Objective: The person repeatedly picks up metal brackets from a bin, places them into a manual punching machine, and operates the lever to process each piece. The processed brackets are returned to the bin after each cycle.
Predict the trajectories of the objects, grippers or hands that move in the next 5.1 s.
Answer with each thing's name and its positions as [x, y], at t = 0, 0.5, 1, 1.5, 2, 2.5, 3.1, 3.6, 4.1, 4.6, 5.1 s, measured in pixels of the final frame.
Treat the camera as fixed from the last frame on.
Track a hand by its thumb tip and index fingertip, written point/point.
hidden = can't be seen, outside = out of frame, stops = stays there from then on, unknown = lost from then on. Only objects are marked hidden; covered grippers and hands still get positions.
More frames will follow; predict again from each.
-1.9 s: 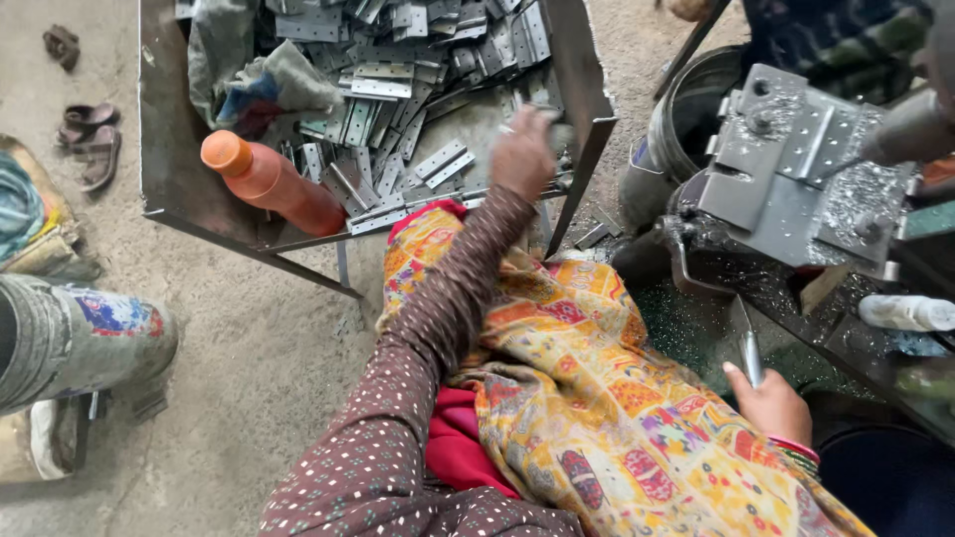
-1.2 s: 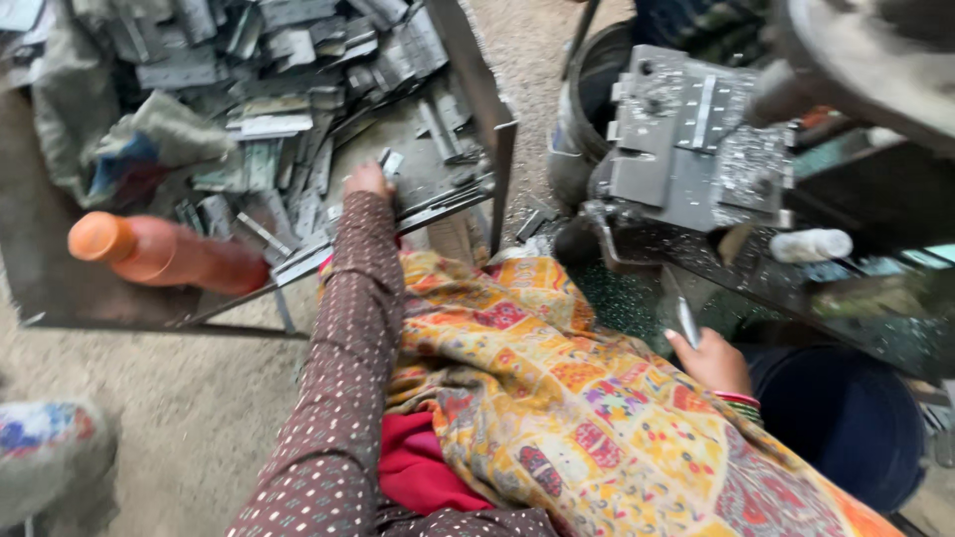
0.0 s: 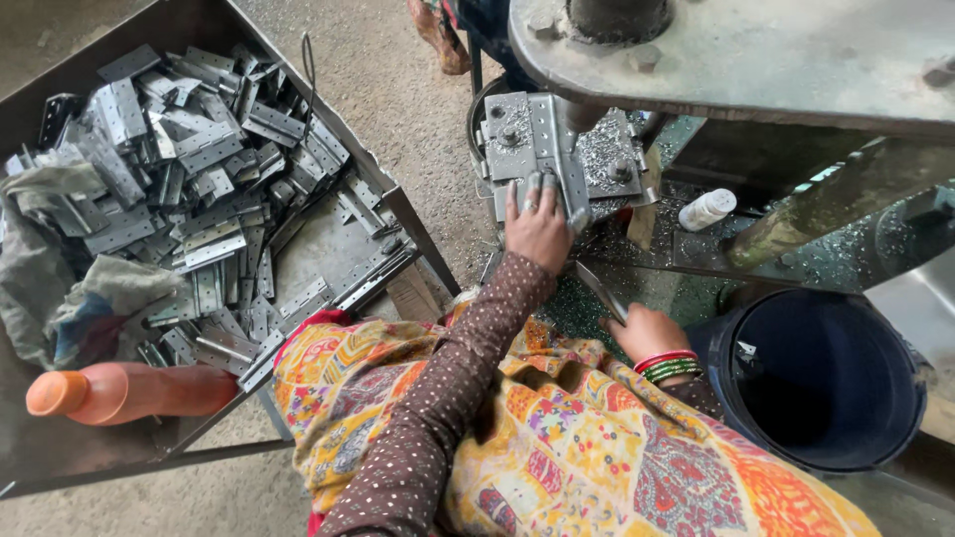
steel hinge bracket: [551, 127] [552, 122] [553, 114] [556, 99] hidden hidden hidden hidden hidden hidden hidden
steel hinge bracket: [561, 182] [561, 178] [562, 167] [564, 154] [561, 145] [562, 134] [559, 139] [574, 178] [542, 171] [568, 173] [566, 157]
left hand: [579, 216]/[554, 205] [574, 216]/[556, 199] [567, 222]/[553, 207] [560, 191]/[559, 178] [561, 182]/[558, 178] [560, 183]/[562, 176] [562, 189]/[568, 175] [578, 202]/[571, 198] [540, 205]/[524, 178] [571, 206]/[561, 190] [565, 200]/[561, 195]

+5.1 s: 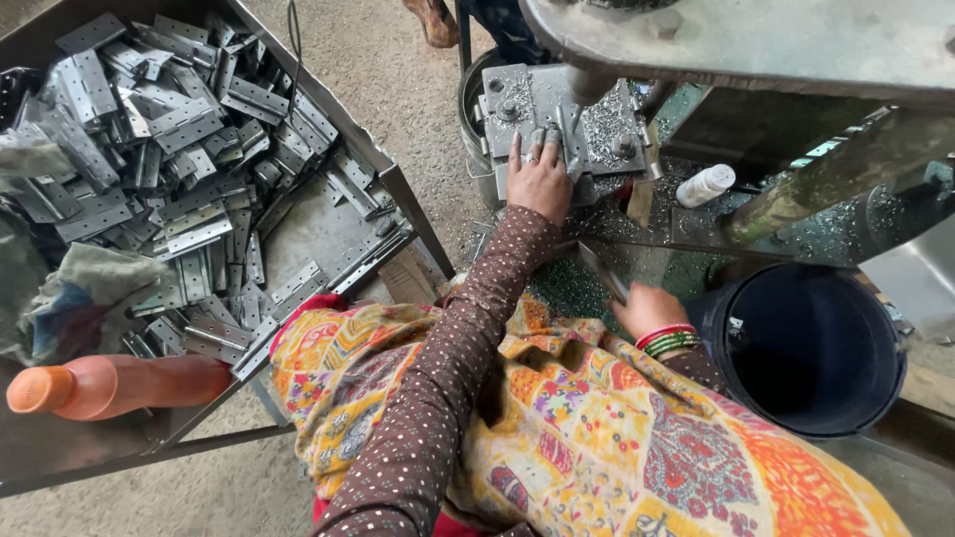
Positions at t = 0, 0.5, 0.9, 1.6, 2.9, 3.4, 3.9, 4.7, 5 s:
bent metal machine lever: [597, 267] [593, 278] [595, 274] [609, 268] [632, 258] [602, 269] stops
steel hinge bracket: [561, 134] [557, 137] [558, 111] [560, 101] [560, 101] [560, 101] [560, 101] [562, 94] [562, 93]
steel hinge bracket: hidden hidden hidden hidden [250, 234] [359, 198] [551, 180] [571, 152] [571, 149]
left hand: [560, 180]/[556, 174] [556, 178]/[550, 176] [559, 173]/[553, 163] [554, 169]/[553, 165] [259, 221]/[253, 220] [342, 220]/[340, 192] [567, 212]/[547, 173] [577, 190]/[563, 159] [575, 189]/[566, 166]
right hand: [610, 308]/[633, 310] [600, 315]/[622, 320] [601, 315]/[622, 320] [604, 315]/[625, 319] [642, 304]/[665, 313] [612, 306]/[641, 310] [612, 309]/[642, 314] [609, 310]/[628, 312] [610, 312]/[631, 312]

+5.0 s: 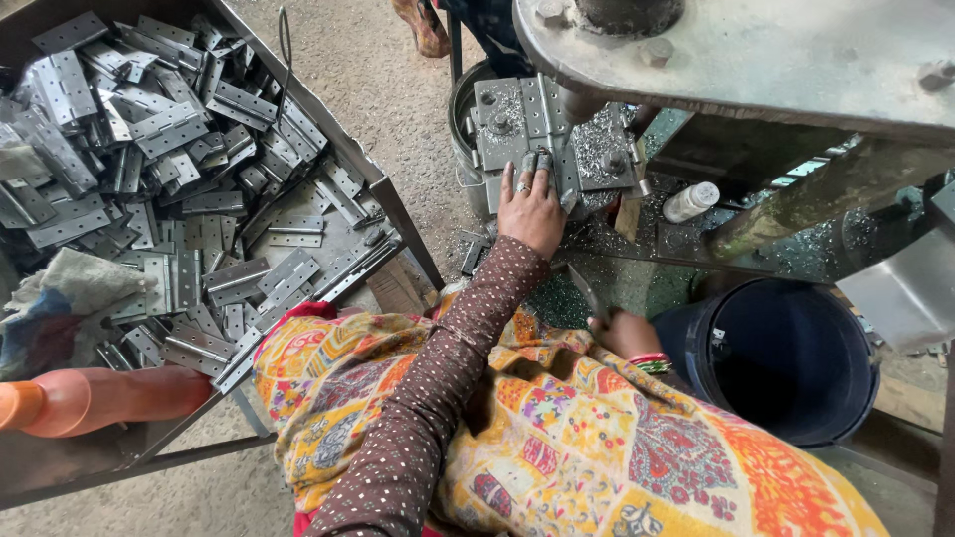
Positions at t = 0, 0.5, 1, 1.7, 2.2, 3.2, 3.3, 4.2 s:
steel hinge bracket: [552, 163] [555, 156] [550, 153] [552, 125] [544, 122] [525, 172] [529, 171] [555, 167]
left hand: [556, 202]/[547, 179] [552, 195]/[545, 187] [549, 193]/[544, 179] [542, 177]/[544, 168] [539, 170]/[541, 162] [516, 196]/[503, 165] [524, 207]/[508, 178] [553, 200]/[547, 183]

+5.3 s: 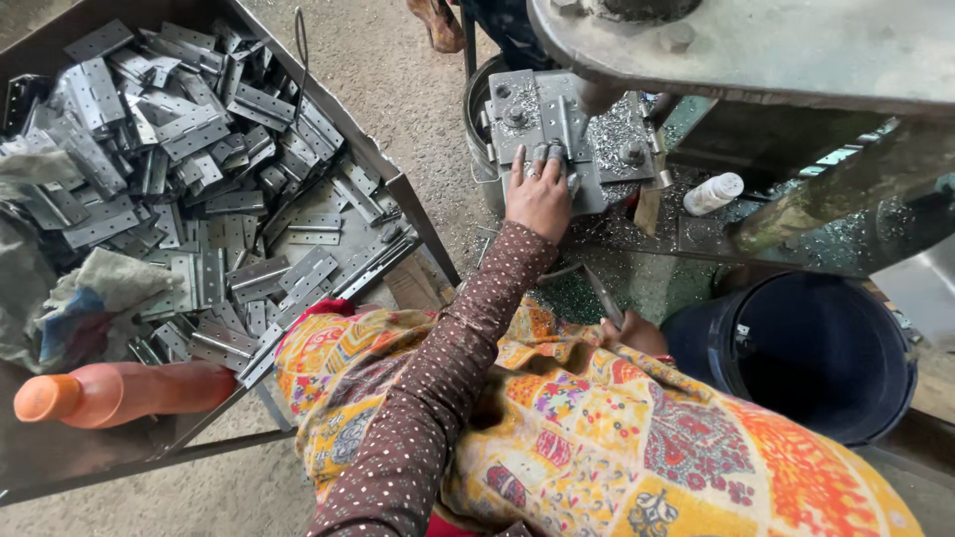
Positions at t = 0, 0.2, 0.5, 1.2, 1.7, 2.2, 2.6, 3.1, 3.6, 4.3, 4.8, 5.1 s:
bent metal machine lever: [597, 286] [606, 271] [604, 269] [596, 271] [615, 259] [619, 258] [607, 269] [602, 271] [603, 273] [605, 269] [599, 283] [601, 280]
steel hinge bracket: [563, 127] [566, 113] [563, 96] [558, 101] [558, 101] [558, 101] [558, 101] [558, 101] [560, 96] [560, 86] [556, 84] hidden
steel hinge bracket: hidden hidden hidden hidden hidden [300, 248] [348, 196] [550, 161] [572, 156] [571, 145] [567, 142] [567, 114]
left hand: [565, 181]/[562, 165] [564, 171]/[563, 159] [564, 152]/[560, 142] [554, 164]/[556, 146] [284, 232]/[280, 216] [310, 260]/[312, 240] [355, 219]/[348, 196] [566, 197]/[545, 150] [577, 191]/[563, 174] [571, 183]/[564, 163] [568, 178]/[561, 175] [568, 156]/[563, 145]
right hand: [604, 318]/[624, 325] [614, 311]/[640, 315] [610, 310]/[631, 314] [604, 308]/[624, 318] [621, 304]/[652, 319] [625, 301]/[653, 313] [613, 304]/[638, 312] [607, 308]/[636, 313] [612, 306]/[638, 312] [609, 309]/[630, 314] stops

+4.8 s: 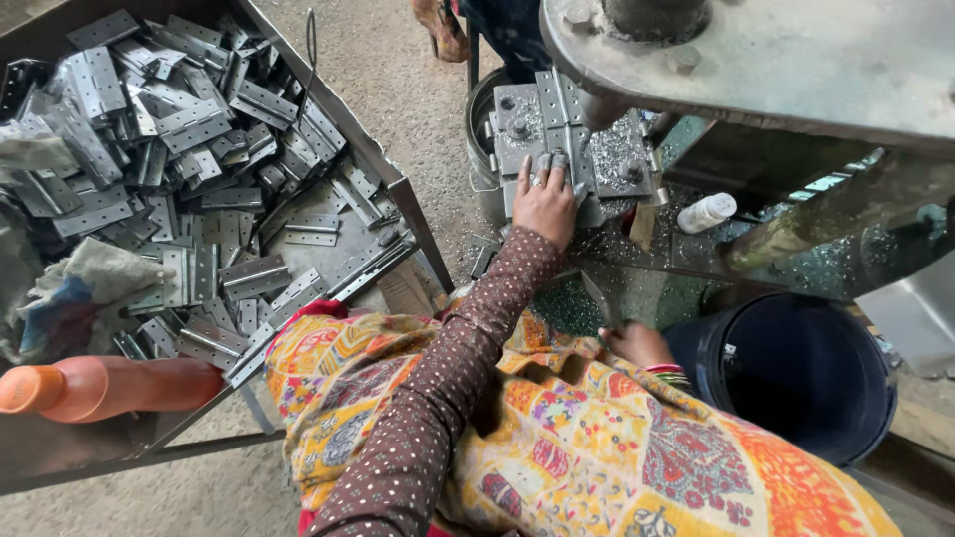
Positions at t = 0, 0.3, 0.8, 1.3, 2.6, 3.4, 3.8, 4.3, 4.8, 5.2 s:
bent metal machine lever: [595, 294] [597, 291] [603, 281] [601, 272] [598, 281] [596, 295] [602, 282] [597, 289] [602, 276] [604, 266]
steel hinge bracket: [569, 154] [569, 127] [568, 110] [571, 136] [568, 164] [571, 150] [572, 143] [571, 128] [570, 93] [564, 114]
left hand: [568, 189]/[561, 186] [569, 168]/[564, 157] [570, 156]/[566, 146] [573, 195]/[571, 177] [578, 197]/[564, 173] [574, 188]/[567, 178] [571, 189]/[567, 175] [574, 174]/[565, 158] [571, 161]/[564, 149] [368, 211]/[351, 197]
right hand: [602, 325]/[619, 330] [602, 324]/[622, 330] [611, 316]/[634, 320] [619, 301]/[637, 318] [607, 314]/[635, 322] [602, 325]/[619, 328] [607, 320]/[627, 325] [602, 321]/[620, 325] [604, 319]/[625, 327] [614, 308]/[643, 309]

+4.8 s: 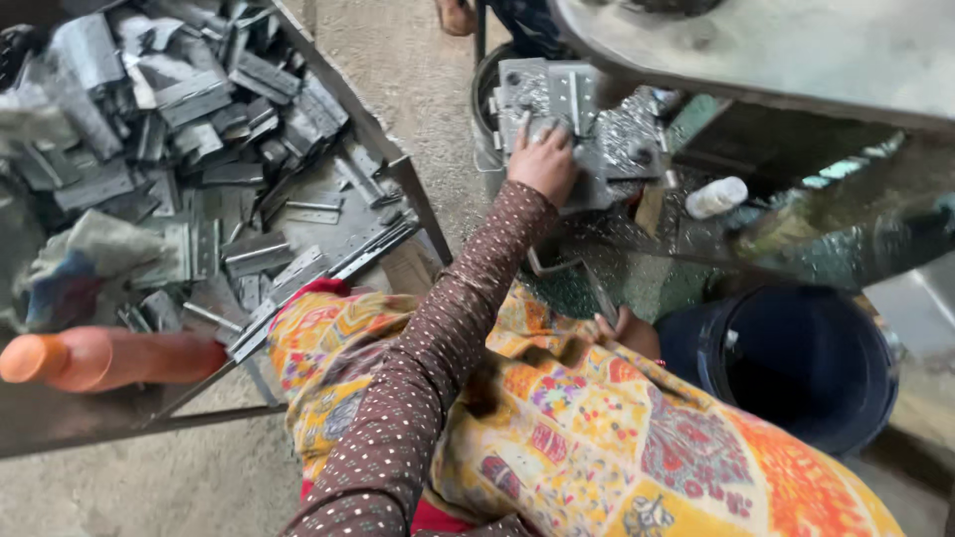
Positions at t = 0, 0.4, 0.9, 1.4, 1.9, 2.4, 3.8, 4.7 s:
bent metal machine lever: [595, 283] [598, 274] [610, 279] [604, 283] [609, 286] [591, 283] [581, 300] [593, 293]
steel hinge bracket: [573, 101] [566, 121] [566, 121] [566, 121] [566, 121] [566, 121] [559, 111] [566, 97]
steel hinge bracket: hidden hidden hidden [266, 129] [318, 195] [312, 229] [564, 166] [572, 153]
left hand: [571, 169]/[565, 156] [366, 209]/[349, 193] [285, 148]/[272, 124] [289, 137]/[285, 128] [325, 216]/[317, 192] [321, 225]/[309, 214] [562, 208]/[557, 195] [561, 195]/[561, 184]
right hand: [595, 327]/[616, 335] [606, 317]/[635, 319] [618, 320]/[646, 320] [612, 324]/[639, 326] [618, 326]/[648, 330] [604, 321]/[632, 323] [589, 331]/[606, 335] [598, 327]/[617, 332]

